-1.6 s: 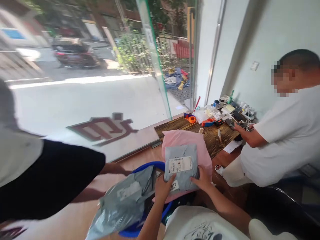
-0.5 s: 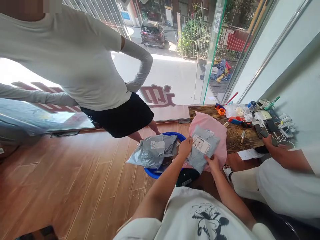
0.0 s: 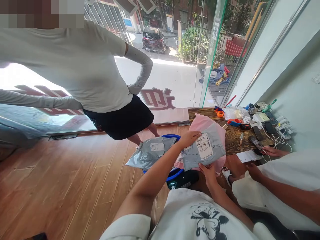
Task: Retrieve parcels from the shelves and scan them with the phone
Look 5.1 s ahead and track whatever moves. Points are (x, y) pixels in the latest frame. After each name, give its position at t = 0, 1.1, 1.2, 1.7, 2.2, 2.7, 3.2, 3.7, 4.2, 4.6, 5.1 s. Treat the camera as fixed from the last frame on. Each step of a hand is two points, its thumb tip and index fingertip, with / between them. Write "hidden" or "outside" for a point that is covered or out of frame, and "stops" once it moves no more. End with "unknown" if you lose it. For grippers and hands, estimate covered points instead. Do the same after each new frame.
small grey mailer bag: (203, 149) (203, 149) (203, 148) (200, 132) (210, 114) (207, 119) stops
large pale pink mailer bag: (209, 128) (209, 128) (209, 128) (209, 128) (209, 128) (204, 136) (209, 137) (209, 134) (208, 137) (207, 139) (190, 153)
left hand: (201, 135)/(203, 137) (201, 134)/(203, 137) (202, 134)/(203, 137) (199, 122)/(200, 123) (210, 110)/(211, 111) (196, 128)/(190, 126) (195, 148)/(195, 146) (185, 152)/(184, 150) (184, 153)/(182, 152) (183, 153)/(181, 150) (173, 144)/(169, 140)
right hand: (199, 164)/(202, 160) (199, 165)/(203, 160) (199, 164)/(203, 160) (207, 156)/(207, 156) (224, 181)/(224, 183) (223, 156)/(224, 157) (222, 148)/(225, 147) (227, 150)/(230, 147) (228, 151)/(231, 149) (227, 150)/(229, 148) (213, 150)/(211, 148)

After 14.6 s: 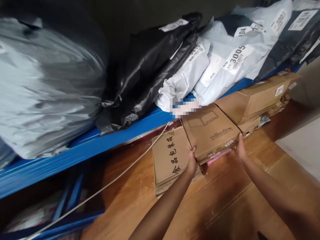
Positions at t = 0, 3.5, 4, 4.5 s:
cardboard box with printed line drawing: (210, 130) hidden (207, 127) (205, 126)

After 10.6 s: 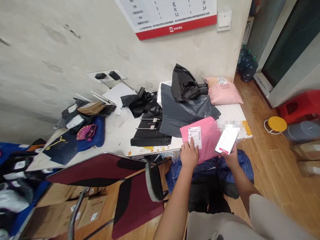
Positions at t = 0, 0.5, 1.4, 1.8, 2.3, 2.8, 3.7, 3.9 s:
smartphone: (227, 140) (220, 142) (218, 142) (218, 143) (218, 142) stops
right hand: (219, 152)/(229, 139) (215, 156)/(221, 139) (215, 156)/(220, 139) stops

